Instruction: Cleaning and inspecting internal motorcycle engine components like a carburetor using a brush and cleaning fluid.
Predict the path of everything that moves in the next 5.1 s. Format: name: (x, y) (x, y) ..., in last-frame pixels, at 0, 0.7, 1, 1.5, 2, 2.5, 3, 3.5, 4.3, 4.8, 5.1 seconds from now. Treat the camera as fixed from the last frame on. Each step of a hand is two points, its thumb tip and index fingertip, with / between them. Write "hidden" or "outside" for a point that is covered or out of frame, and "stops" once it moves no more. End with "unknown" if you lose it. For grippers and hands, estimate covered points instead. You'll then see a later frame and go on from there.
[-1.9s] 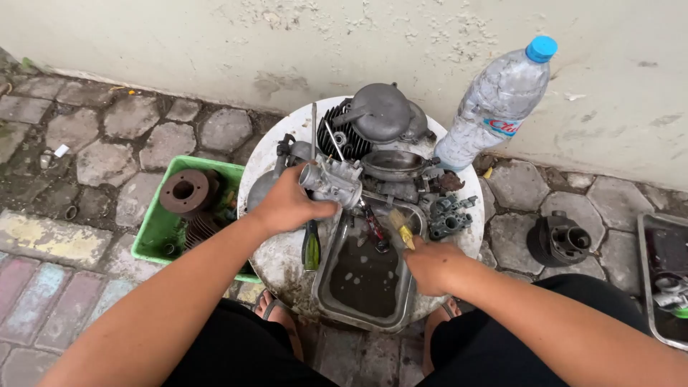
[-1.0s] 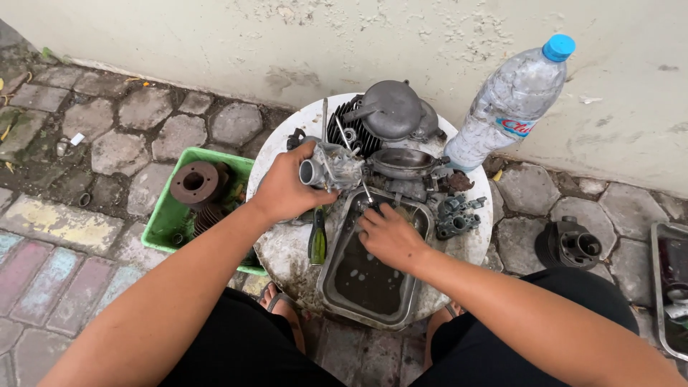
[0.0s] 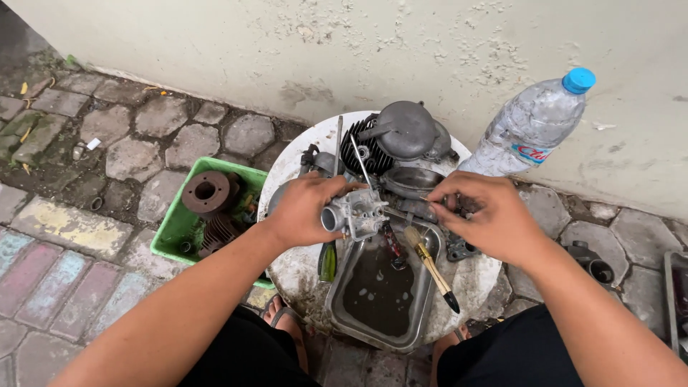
silver carburetor body: (357, 215) (372, 198) (378, 202) (381, 208) (381, 208) (378, 209) (380, 210) (381, 211) (354, 218) (361, 208) (368, 190)
thin small brass jet: (426, 199) (420, 208) (410, 215) hidden hidden hidden hidden hidden hidden hidden hidden
left hand: (356, 239)/(339, 208) (372, 220)/(366, 210) (392, 227)/(384, 213) (401, 229)/(390, 216) (399, 231)/(385, 219) (400, 234)/(386, 220) (394, 244)/(378, 231) (400, 237)/(387, 225) (351, 241)/(341, 232) (375, 234)/(352, 216) (392, 217)/(365, 195)
right hand: (438, 211)/(431, 202) (438, 215)/(424, 202) (422, 222)/(412, 209) (410, 225)/(398, 219) (409, 224)/(402, 215) (407, 225)/(406, 207) (403, 226)/(404, 209) (407, 222)/(408, 217) (379, 247)/(386, 220) (392, 222)/(385, 215) (393, 202)/(395, 198)

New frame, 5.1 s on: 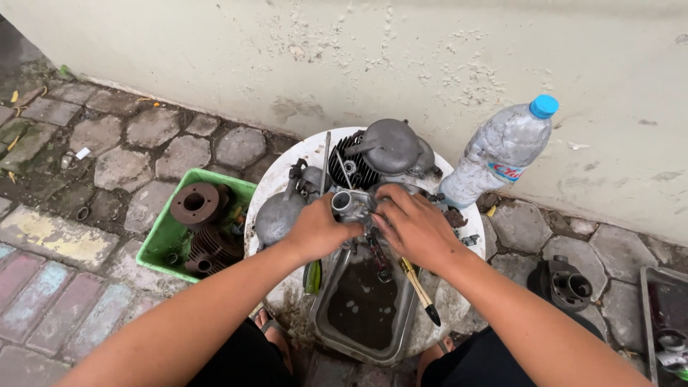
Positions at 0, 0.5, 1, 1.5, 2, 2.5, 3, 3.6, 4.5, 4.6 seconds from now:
silver carburetor body: (354, 205) (366, 190) (368, 201) (370, 207) (367, 204) (368, 206) (369, 207) (369, 208) (362, 195) (362, 199)
left hand: (375, 231)/(351, 209) (379, 206)/(360, 199) (382, 219)/(360, 210) (381, 225)/(360, 215) (380, 216)/(362, 206) (380, 221)/(356, 212) (384, 221)/(361, 213) (382, 227)/(360, 215) (375, 221)/(351, 205) (373, 225)/(347, 202)
right hand: (377, 217)/(380, 213) (393, 199)/(397, 202) (396, 215)/(397, 212) (396, 218)/(396, 216) (396, 218)/(398, 209) (395, 212)/(396, 221) (396, 216)/(398, 218) (396, 214)/(397, 218) (420, 212)/(420, 218) (431, 208)/(431, 213)

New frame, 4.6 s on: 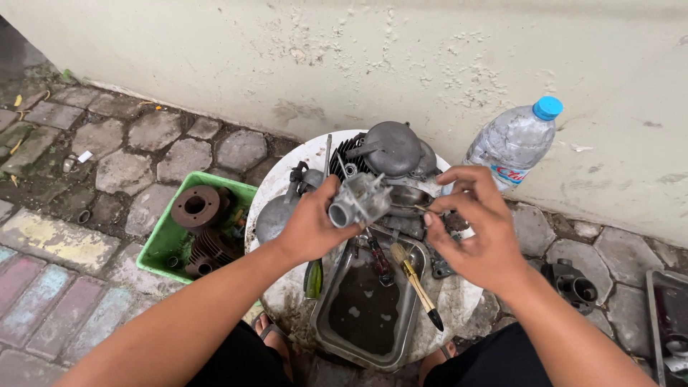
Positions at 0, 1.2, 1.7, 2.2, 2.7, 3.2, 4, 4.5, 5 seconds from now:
silver carburetor body: (361, 201) (373, 256) stops
thin small brass jet: (421, 210) hidden (392, 259) (393, 260) (393, 260) (392, 260) hidden hidden hidden
left hand: (373, 228)/(347, 204) (368, 266)/(373, 235) (370, 269)/(371, 237) (370, 273)/(373, 240) stops
right hand: (432, 211)/(432, 215) (413, 260)/(395, 258) (411, 262)/(396, 259) (411, 262)/(395, 257) (411, 263)/(398, 257) (411, 262)/(401, 258) (415, 264)/(398, 261) (414, 265)/(397, 262) (409, 262)/(398, 256)

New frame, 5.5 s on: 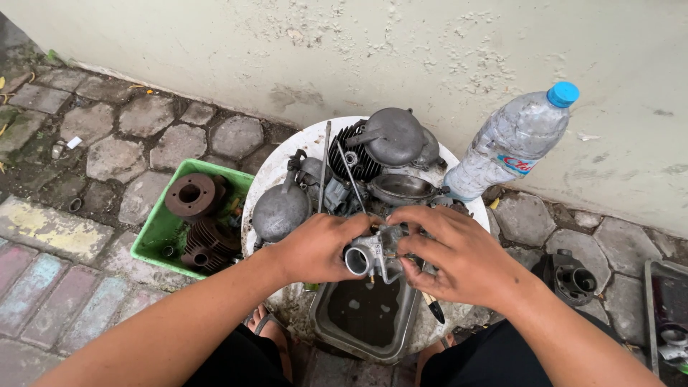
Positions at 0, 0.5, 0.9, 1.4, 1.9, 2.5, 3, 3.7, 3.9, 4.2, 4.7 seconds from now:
silver carburetor body: (374, 253) (374, 252) (376, 253) (369, 248) (369, 247) (371, 249) (370, 249) (367, 249) (358, 244) (316, 210) (315, 229)
left hand: (370, 271)/(374, 235) (371, 271)/(375, 232) (371, 272)/(374, 238) (364, 270)/(365, 234) (365, 266)/(366, 232) (365, 271)/(368, 234) (366, 272)/(370, 235) (363, 270)/(366, 232) (353, 271)/(355, 232) (313, 238)/(300, 206) (308, 248)/(304, 215)
right hand: (411, 258)/(402, 253) (409, 254)/(401, 252) (411, 257)/(401, 253) (407, 250)/(398, 248) (407, 250)/(396, 249) (411, 253)/(400, 253) (413, 254)/(400, 255) (404, 245)/(398, 247) (390, 243)/(385, 241) (365, 239)/(368, 230) (362, 244)/(362, 234)

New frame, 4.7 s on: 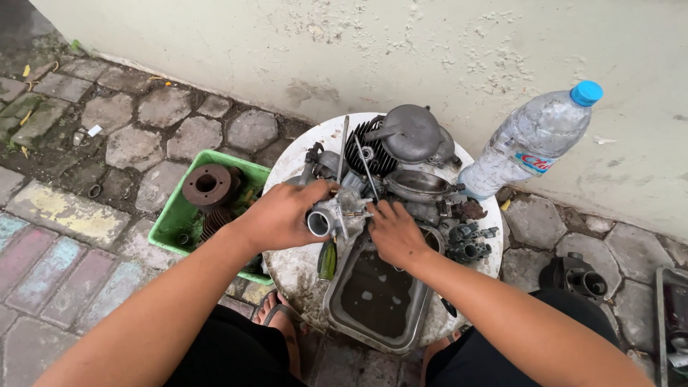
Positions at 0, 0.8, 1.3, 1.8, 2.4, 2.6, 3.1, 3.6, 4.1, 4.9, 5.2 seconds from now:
silver carburetor body: (339, 216) (363, 220) (385, 223) (390, 225) (388, 227) (388, 226) (390, 230) (393, 232) (390, 229) (393, 227) (391, 233)
thicker brass jet tube: hidden (405, 211) (417, 216) (419, 221) (419, 225) (418, 223) (416, 228) (418, 232) (417, 224) (417, 226) (416, 229)
left hand: (331, 234)/(329, 203) (359, 243)/(356, 204) (380, 249)/(377, 209) (386, 249)/(383, 209) (382, 253)/(382, 212) (384, 252)/(381, 211) (383, 258)/(385, 217) (388, 256)/(388, 220) (382, 252)/(379, 220) (388, 252)/(382, 221) (384, 257)/(380, 227)
right hand: (378, 236)/(378, 227) (423, 215)/(411, 210) (437, 216)/(426, 217) (433, 223)/(425, 221) (444, 225)/(428, 220) (442, 227)/(426, 220) (430, 226)/(432, 224) (428, 237)/(418, 217) (441, 229)/(428, 224) (436, 232)/(429, 212) (434, 225)/(427, 221)

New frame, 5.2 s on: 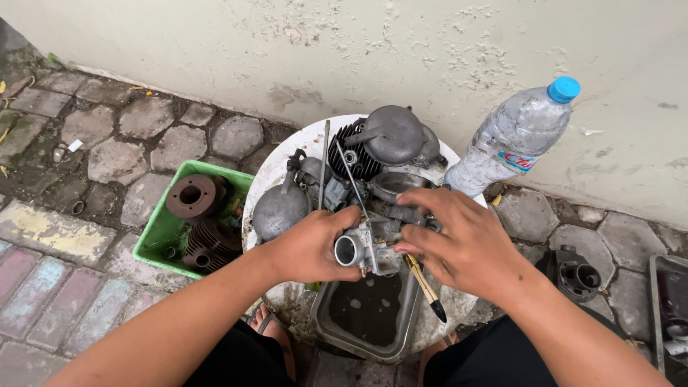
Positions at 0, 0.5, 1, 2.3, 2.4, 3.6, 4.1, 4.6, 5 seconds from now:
silver carburetor body: (368, 247) (366, 249) (366, 253) (366, 265) (366, 265) (326, 195) (321, 215) (337, 226) (355, 234)
long screwdriver with red-black handle: (361, 203) (361, 203) (361, 203) (361, 203) (361, 203) (363, 209) (391, 212) (520, 198) (529, 193)
left hand: (362, 272)/(356, 241) (360, 273)/(356, 238) (361, 281)/(357, 244) (360, 296)/(369, 260) (360, 299)/(368, 271) (339, 224)/(336, 190) (324, 223)/(322, 190) (348, 248)/(325, 198) (349, 262)/(355, 217)
right hand: (410, 239)/(401, 236) (415, 241)/(390, 237) (419, 245)/(393, 243) (406, 245)/(399, 252) (410, 249)/(405, 257) (376, 267)/(391, 247) (418, 249)/(421, 246) (599, 214)/(623, 190) (613, 153)/(609, 164)

